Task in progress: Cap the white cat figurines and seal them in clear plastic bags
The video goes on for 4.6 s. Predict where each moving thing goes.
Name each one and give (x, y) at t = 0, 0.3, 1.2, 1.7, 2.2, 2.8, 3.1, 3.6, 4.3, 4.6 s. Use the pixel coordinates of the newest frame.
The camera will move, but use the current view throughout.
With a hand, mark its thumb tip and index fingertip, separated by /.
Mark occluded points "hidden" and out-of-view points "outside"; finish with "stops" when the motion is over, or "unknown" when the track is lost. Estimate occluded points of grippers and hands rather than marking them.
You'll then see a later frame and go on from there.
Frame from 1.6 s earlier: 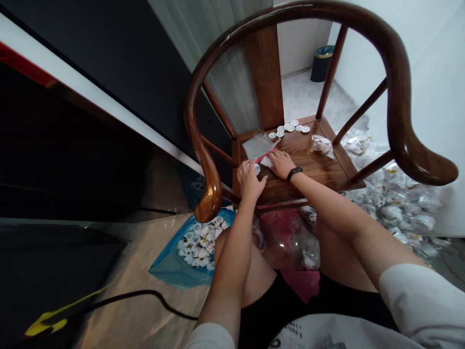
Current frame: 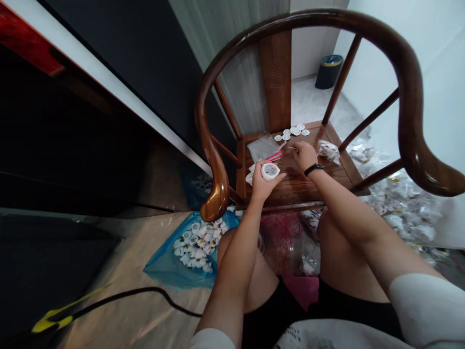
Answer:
white cat figurine: (270, 172) (273, 176) (272, 177) (269, 176) (278, 179) (278, 181) (278, 180) (276, 188) (289, 201) (293, 202)
round white cap: (291, 147) (276, 172) (273, 175) (271, 175) (280, 178) (280, 180) (279, 179) (277, 187) (291, 201) (295, 202)
left hand: (285, 175)/(272, 164) (284, 179)/(279, 165) (284, 181)/(279, 166) (278, 181)/(277, 165) (282, 182)/(284, 165) (282, 183)/(284, 165) (281, 183)/(283, 164) (287, 198)/(287, 178) (297, 213)/(299, 188) (300, 212)/(303, 189)
right hand: (291, 149)/(290, 151) (283, 177)/(276, 172) (280, 180)/(271, 177) (277, 187)/(269, 182) (280, 179)/(282, 180) (282, 181)/(283, 182) (281, 179)/(283, 180) (280, 188)/(279, 189) (273, 160)/(270, 157) (267, 155)/(267, 147)

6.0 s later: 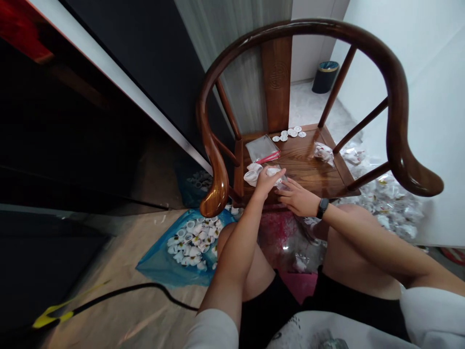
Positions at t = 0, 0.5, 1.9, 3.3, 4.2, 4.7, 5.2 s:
white cat figurine: (272, 174) (270, 173) (270, 173) (310, 205) (310, 205) (305, 186) (298, 183)
clear plastic bag: (281, 182) (283, 178) (284, 176) (298, 171) (305, 172) (307, 179) (304, 179)
left hand: (285, 169)/(277, 169) (280, 164)/(275, 166) (280, 167)/(272, 167) (290, 185)/(297, 182) (296, 180)/(298, 180) (298, 180)/(299, 181) (302, 185)/(303, 178)
right hand: (286, 204)/(279, 204) (295, 185)/(287, 184) (288, 176)/(282, 183) (312, 204)/(309, 199) (311, 208)/(307, 201) (302, 192)/(306, 181) (300, 191)/(304, 194)

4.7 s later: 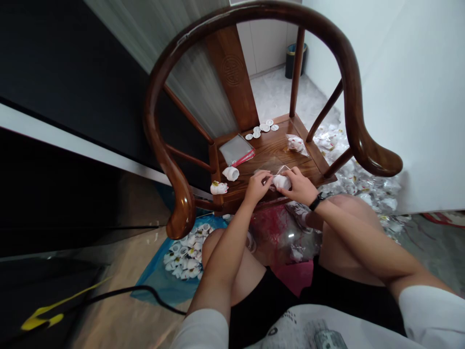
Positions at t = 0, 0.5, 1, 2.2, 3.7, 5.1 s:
white cat figurine: (282, 182) (275, 180) (272, 179) (273, 168) (269, 174) (269, 174)
left hand: (272, 177)/(275, 178) (277, 183)/(277, 175) (274, 183)/(273, 171) (269, 174)/(272, 165) (263, 187)/(265, 170) (263, 189)/(265, 170)
right hand: (278, 189)/(281, 177) (277, 188)/(281, 190) (277, 198)/(275, 189) (274, 200)/(274, 196) (268, 187)/(268, 188) (289, 194)/(291, 193)

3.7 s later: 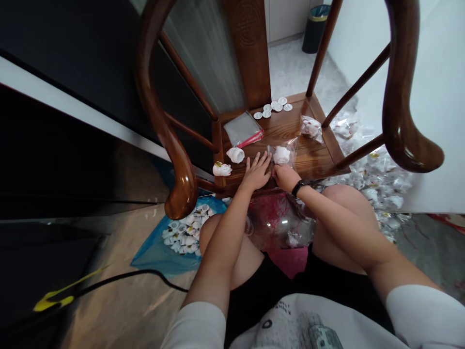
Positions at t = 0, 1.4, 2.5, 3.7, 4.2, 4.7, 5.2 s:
white cat figurine: (280, 155) (280, 155) (280, 155) (287, 153) (281, 166) (277, 169) (273, 166)
clear plastic bag: (283, 155) (283, 158) (283, 163) (286, 153) (280, 165) (274, 165) (271, 162)
left hand: (269, 172)/(273, 154) (269, 174)/(272, 155) (269, 173)/(270, 167) (282, 160)/(282, 162) (268, 149)/(262, 154) (256, 147)/(254, 152) (245, 147)/(246, 150)
right hand: (274, 173)/(273, 174) (303, 182)/(305, 181) unknown

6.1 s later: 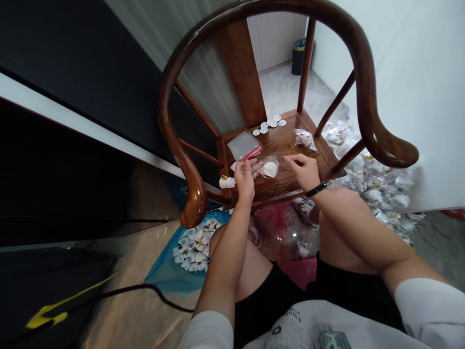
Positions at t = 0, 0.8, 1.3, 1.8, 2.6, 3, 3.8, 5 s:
white cat figurine: (270, 169) (271, 171) (277, 167) (276, 164) (274, 157) (273, 158) (278, 158) (310, 146)
clear plastic bag: (268, 167) (269, 167) (275, 167) (274, 165) (272, 158) (271, 159) (278, 158) (310, 146)
left hand: (248, 160)/(249, 166) (246, 160)/(247, 166) (254, 161)/(253, 167) (256, 162)/(251, 174) (257, 166)/(246, 157) (256, 168)/(247, 155) (284, 187)/(270, 160) (244, 178)/(238, 163)
right hand: (284, 159)/(283, 161) (281, 159)/(286, 163) (287, 157)/(294, 161) (285, 157)/(292, 165) (287, 156)/(285, 172) (286, 157)/(284, 171) (279, 161)/(279, 155) (304, 148)/(312, 133)

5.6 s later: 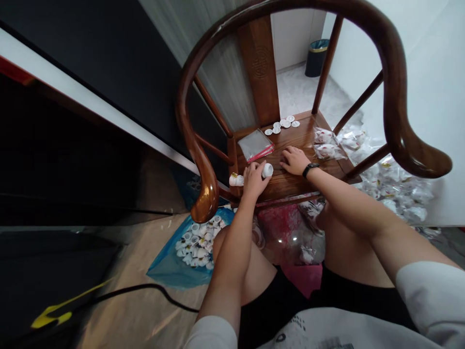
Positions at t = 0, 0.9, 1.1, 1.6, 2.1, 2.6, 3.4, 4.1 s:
white cat figurine: (267, 171) (248, 167) (246, 171) (253, 175) (255, 180) (258, 185) (261, 187) (266, 185)
round white cap: (277, 131) (280, 140) (285, 144) (267, 167) (252, 183) (251, 186) (262, 186) (266, 184)
left hand: (269, 176)/(266, 161) (252, 162)/(253, 154) (247, 162)/(251, 159) (272, 176)/(265, 169) unknown
right hand: (281, 163)/(280, 155) (281, 143)/(281, 140) (287, 144)/(285, 145) (277, 169)/(270, 166) (272, 185)/(261, 181) (272, 188)/(259, 183) (268, 186)/(269, 183) (272, 185)/(271, 184)

